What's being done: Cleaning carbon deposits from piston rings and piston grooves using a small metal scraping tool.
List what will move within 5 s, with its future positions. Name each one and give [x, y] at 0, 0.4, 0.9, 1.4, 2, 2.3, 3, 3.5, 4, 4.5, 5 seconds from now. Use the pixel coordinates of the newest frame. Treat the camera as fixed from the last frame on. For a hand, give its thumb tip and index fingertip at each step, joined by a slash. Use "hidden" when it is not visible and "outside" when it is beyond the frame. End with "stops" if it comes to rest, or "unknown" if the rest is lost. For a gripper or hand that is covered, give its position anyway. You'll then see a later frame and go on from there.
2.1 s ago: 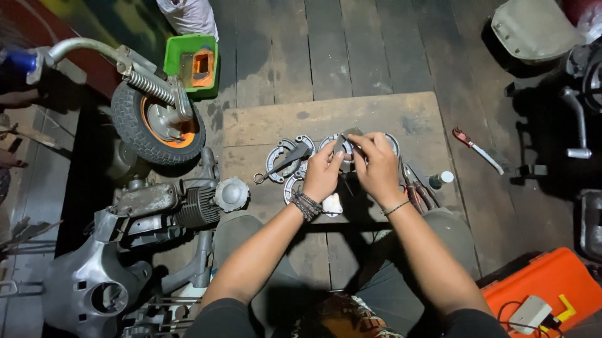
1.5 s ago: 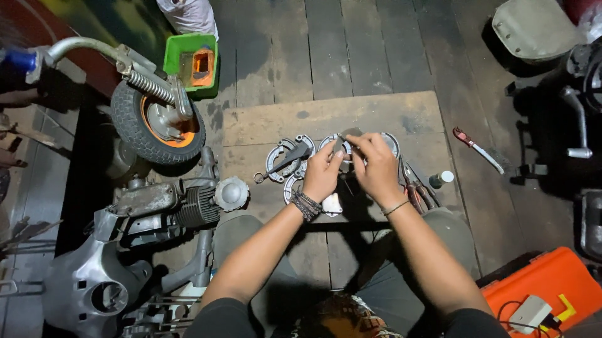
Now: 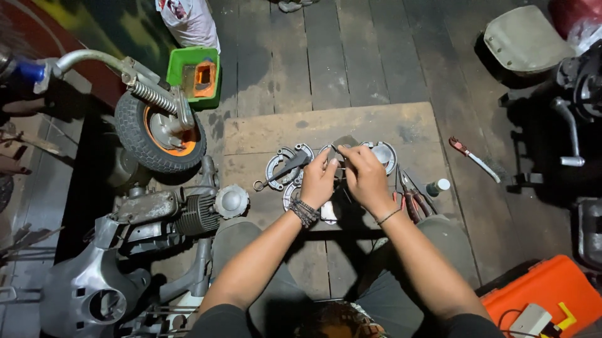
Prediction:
flat gray metal ring: [342, 153] [344, 152] [345, 154] [342, 149] [341, 159] [340, 158] [339, 154] [337, 155] [336, 158] [335, 161] [333, 168]
small metal scraping tool: [342, 156] [348, 152] [350, 154] [366, 142] [364, 144] [357, 144] hidden hidden [337, 158] hidden hidden
right hand: [350, 163]/[339, 149] [352, 163]/[341, 147] [354, 160]/[343, 145] [364, 148]/[358, 132] [357, 159]/[348, 143] [351, 160]/[342, 147] [348, 163]/[337, 148] [344, 165]/[333, 148] [349, 170]/[338, 153] [348, 170]/[338, 156] [355, 168]/[344, 150]

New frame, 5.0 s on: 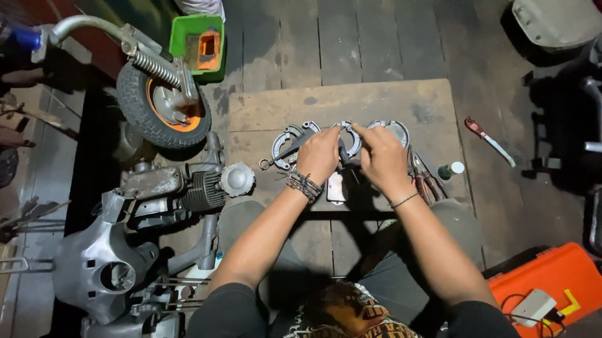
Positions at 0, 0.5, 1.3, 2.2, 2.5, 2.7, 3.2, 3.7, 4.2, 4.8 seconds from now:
right hand: [366, 149]/[356, 129] [364, 147]/[353, 128] [357, 146]/[346, 128] [357, 142]/[349, 122] [359, 146]/[349, 127] [358, 145]/[348, 124] [353, 150]/[343, 130] [354, 148]/[345, 128] [356, 144]/[347, 124] [359, 143]/[350, 123]

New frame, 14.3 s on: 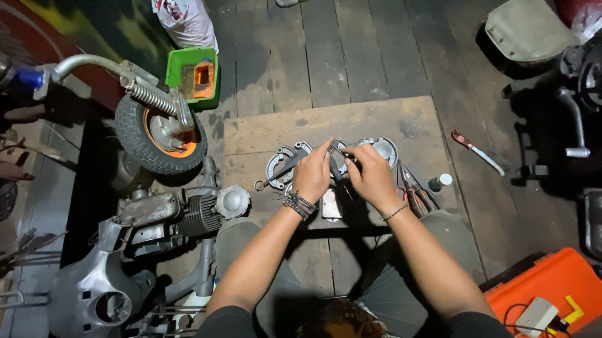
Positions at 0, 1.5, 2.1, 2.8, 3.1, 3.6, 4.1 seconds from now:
small metal scraping tool: [346, 155] [349, 153] [345, 155] [338, 158] [338, 158] [358, 143] [355, 146]
right hand: [348, 162]/[341, 151] [350, 160]/[344, 150] [348, 161]/[342, 151] [342, 165]/[336, 154] [343, 164]/[336, 153] [358, 148]/[360, 138] [356, 151]/[355, 138]

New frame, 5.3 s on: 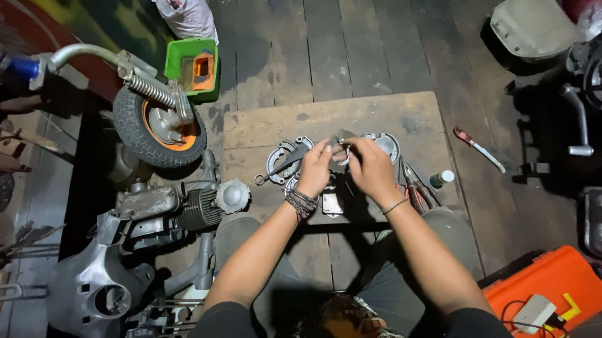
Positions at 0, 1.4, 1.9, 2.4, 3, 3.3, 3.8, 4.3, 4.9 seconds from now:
right hand: [349, 156]/[344, 145] [350, 157]/[340, 144] [356, 156]/[347, 142] [357, 157]/[346, 145] [360, 156]/[350, 143] stops

